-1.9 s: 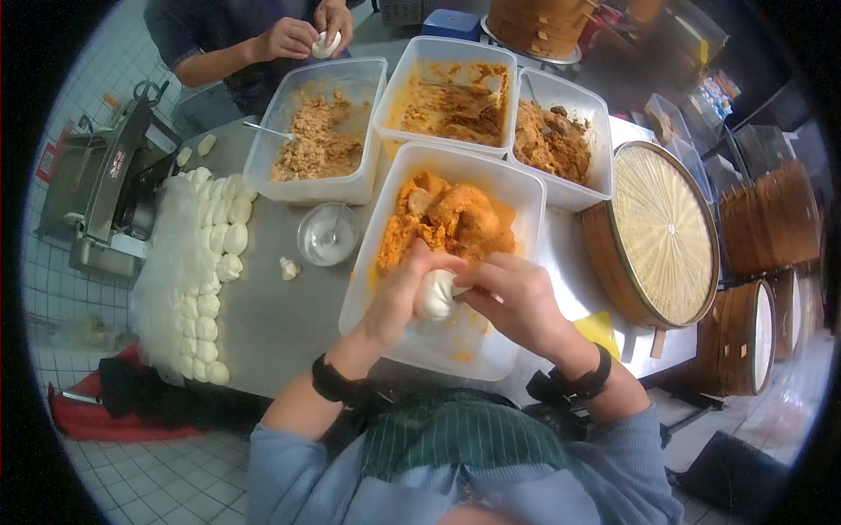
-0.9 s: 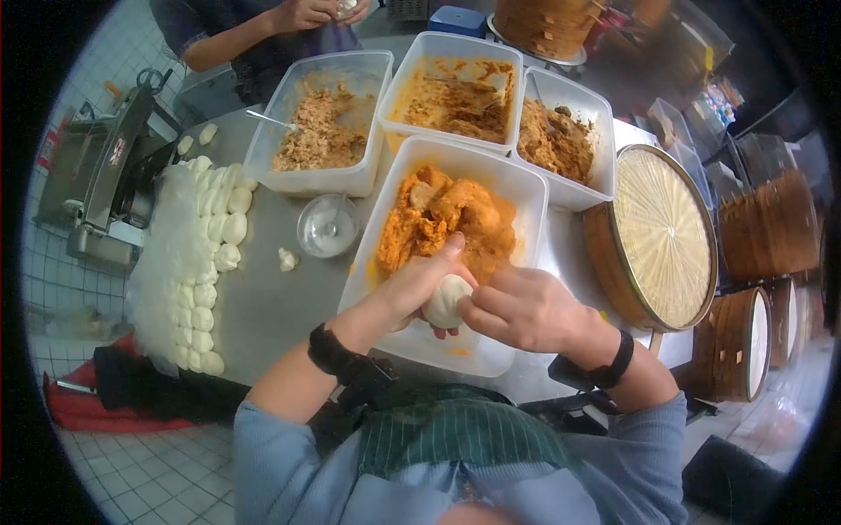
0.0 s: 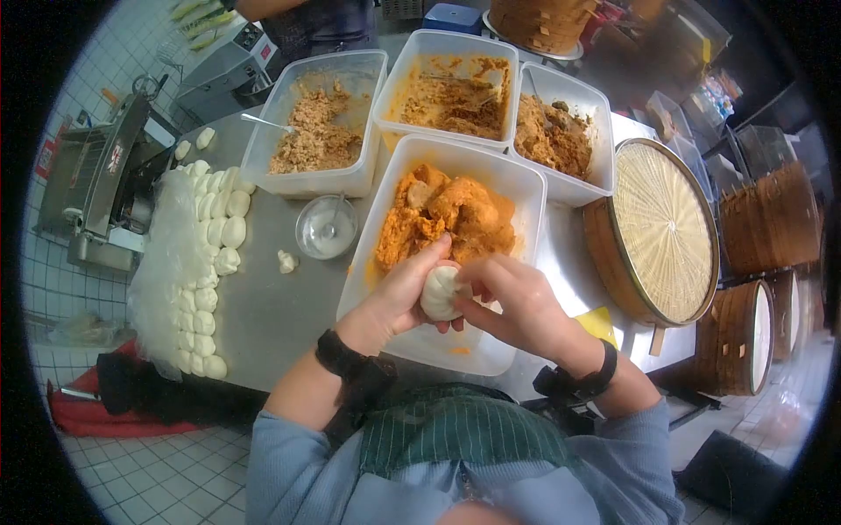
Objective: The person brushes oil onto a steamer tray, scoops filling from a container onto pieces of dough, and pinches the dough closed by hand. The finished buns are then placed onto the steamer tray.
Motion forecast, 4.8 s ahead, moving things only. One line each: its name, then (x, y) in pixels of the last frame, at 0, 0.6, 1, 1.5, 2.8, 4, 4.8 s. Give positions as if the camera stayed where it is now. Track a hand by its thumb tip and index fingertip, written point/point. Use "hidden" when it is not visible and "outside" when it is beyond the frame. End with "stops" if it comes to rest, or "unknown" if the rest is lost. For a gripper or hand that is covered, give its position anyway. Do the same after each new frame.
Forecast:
pleated white bun: (443, 293) (454, 308) (451, 290) (451, 290) (563, 306) (558, 293) (556, 290)
left hand: (442, 235)/(470, 282) (464, 254)/(485, 305) (438, 237)/(476, 280) (436, 238)/(472, 269) (550, 241)/(587, 279) (522, 244)/(568, 265) (525, 245)/(559, 264)
right hand: (465, 306)/(468, 281) (477, 317)/(469, 298) (478, 291)/(478, 265) (475, 294)/(475, 277) (604, 329)/(619, 296) (581, 317)/(595, 292) (579, 309)/(591, 287)

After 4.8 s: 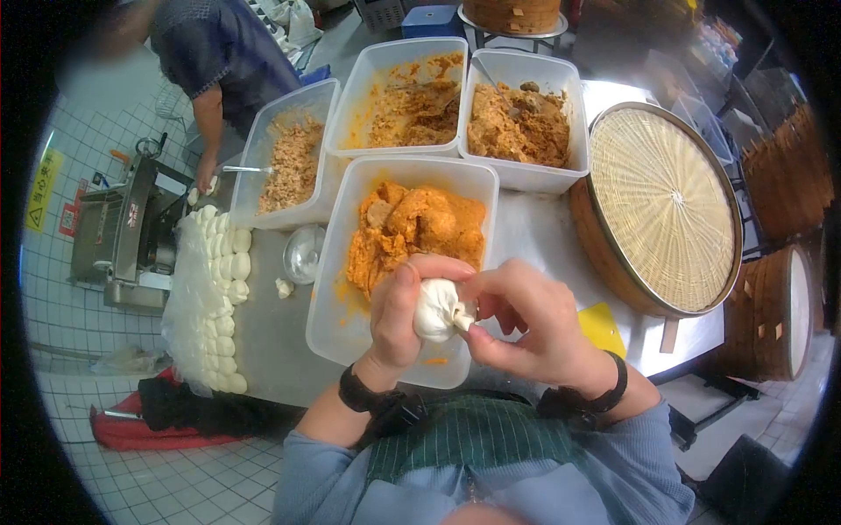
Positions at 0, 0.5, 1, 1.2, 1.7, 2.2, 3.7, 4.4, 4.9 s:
pleated white bun: (440, 310) (449, 314) (452, 314) (452, 316) (450, 327) (452, 326) (445, 299) (457, 316) (479, 298)
left hand: (396, 266)/(461, 277) (418, 261)/(474, 284) (437, 251)/(482, 291) (444, 253)/(480, 292) (455, 265)/(491, 311) (457, 268)/(491, 313) (416, 247)/(467, 270) (450, 260)/(482, 293) (463, 241)/(508, 269)
right hand: (474, 329)/(478, 305) (480, 332)/(478, 308) (483, 335)/(474, 321) (483, 337)/(476, 329) (489, 332)/(473, 298) (478, 342)/(466, 313) (464, 316)/(469, 288) (477, 324)/(469, 309) (519, 293)/(528, 212)

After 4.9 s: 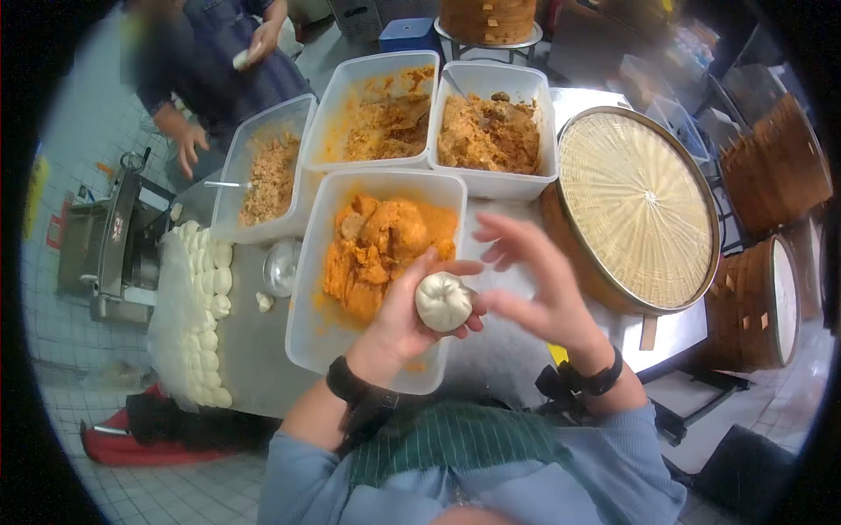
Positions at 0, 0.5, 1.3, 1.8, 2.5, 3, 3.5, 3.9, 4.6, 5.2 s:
pleated white bun: (444, 302) (562, 204) hidden hidden hidden hidden hidden (581, 166) stops
white dough piece: (221, 306) (221, 306) (221, 306) (211, 311) (225, 339) (227, 336) (230, 334) (234, 330) (247, 315) (279, 302)
left hand: (429, 248)/(474, 274) (446, 220)/(482, 230) (235, 332)/(246, 327) (220, 316)/(225, 316) (233, 341)/(235, 336) (229, 342)/(232, 339) (236, 329)/(241, 330) (212, 330)/(216, 327) (250, 309)/(263, 295) (285, 296)/(295, 284)
right hand: (480, 295)/(486, 217) (552, 227)/(565, 183) (486, 142)/(493, 110) (201, 314)/(196, 294) (229, 332)/(240, 328) (241, 344)/(227, 330) (248, 354)/(240, 340) (222, 341)/(228, 336) (412, 276)/(413, 273) (383, 237)/(390, 240)

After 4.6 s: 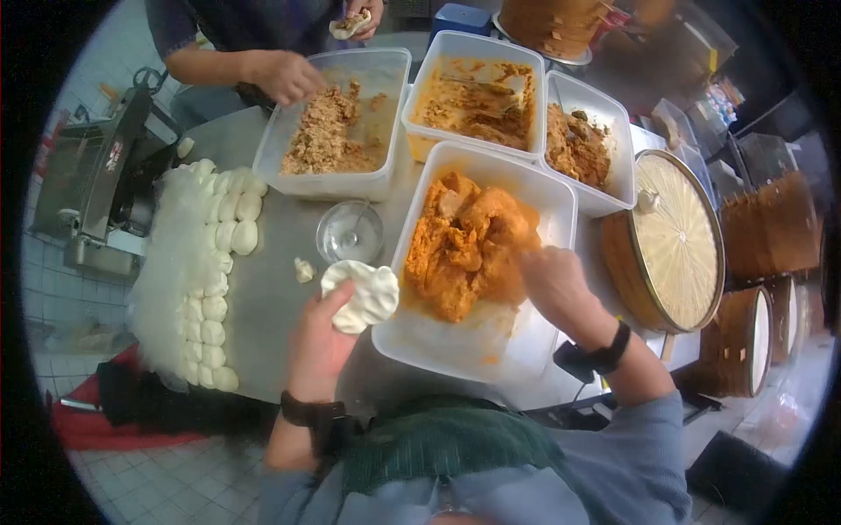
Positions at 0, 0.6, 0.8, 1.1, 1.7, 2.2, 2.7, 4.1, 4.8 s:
white dough piece: (361, 294) (408, 282) (413, 273) (446, 262) (440, 262) (419, 265) (370, 307) (363, 306) (378, 287)
metal fork: hidden (475, 215) (475, 238) (485, 239) (506, 242) (484, 255) (465, 267) (456, 269) (459, 259)
left hand: (345, 284)/(358, 267) (401, 274)/(404, 259) (404, 257)/(411, 248) (445, 251)/(445, 242) (446, 262)/(441, 253) (403, 247)/(416, 245) (336, 290)/(357, 277) (334, 289)/(358, 279) (376, 276)/(382, 264)
right hand: (530, 270)/(530, 267) (504, 226)/(506, 229) (520, 251)/(516, 251) (535, 285)/(535, 282) (547, 269)/(542, 259) (534, 289)/(521, 271) (500, 282)/(488, 264) (479, 270)/(475, 263) (488, 270)/(482, 261)

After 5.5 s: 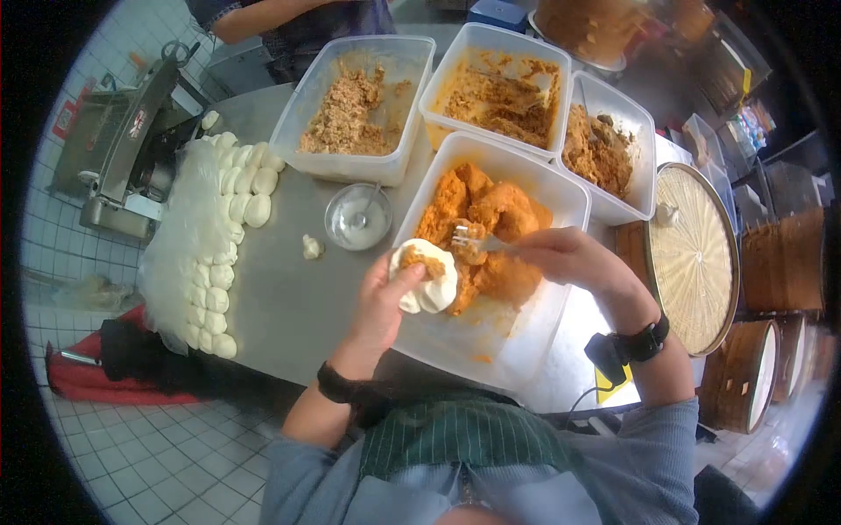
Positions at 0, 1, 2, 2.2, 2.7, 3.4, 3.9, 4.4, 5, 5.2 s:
white dough piece: (423, 276) (362, 295) (360, 278) (360, 278) (371, 270) (340, 282) (351, 279) (386, 269) (393, 287) (411, 291)
metal fork: (484, 241) (511, 224) (457, 255) (449, 257) (416, 297) (432, 269) (442, 252) (436, 282) hidden hidden
left hand: (422, 268)/(427, 250) (321, 286)/(351, 251) (327, 263)/(355, 248) (327, 261)/(352, 246) (387, 277)/(374, 251) (340, 277)/(340, 255) (344, 273)/(351, 252) (402, 272)/(385, 246) (393, 285)/(404, 261) (413, 290)/(422, 260)
right hand: (523, 259)/(511, 256) (541, 246)/(536, 242) (473, 264)/(470, 262) (475, 267)/(469, 263) (453, 305)/(446, 300) (470, 264)/(476, 269) (463, 260)/(458, 263) (482, 298)/(480, 294) (439, 271)/(442, 268) (446, 289)/(449, 279)

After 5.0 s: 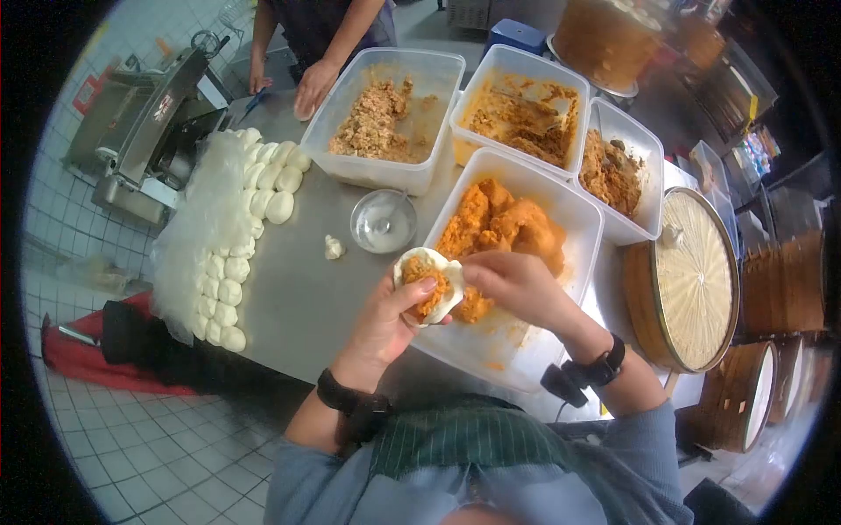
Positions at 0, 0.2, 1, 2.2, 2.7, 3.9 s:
white dough piece: (427, 285) (445, 289) (454, 309) (454, 305) (459, 294) (457, 295)
left hand: (430, 281)/(439, 261) (448, 287)/(456, 261) (465, 312)/(475, 290) (456, 299)/(472, 276) (459, 300)/(474, 275) (459, 289)/(480, 273)
right hand: (472, 272)/(472, 270) (478, 288)/(480, 280) (473, 312)/(472, 291) (472, 300)/(478, 281) (474, 298)/(477, 276) (479, 298)/(476, 281)

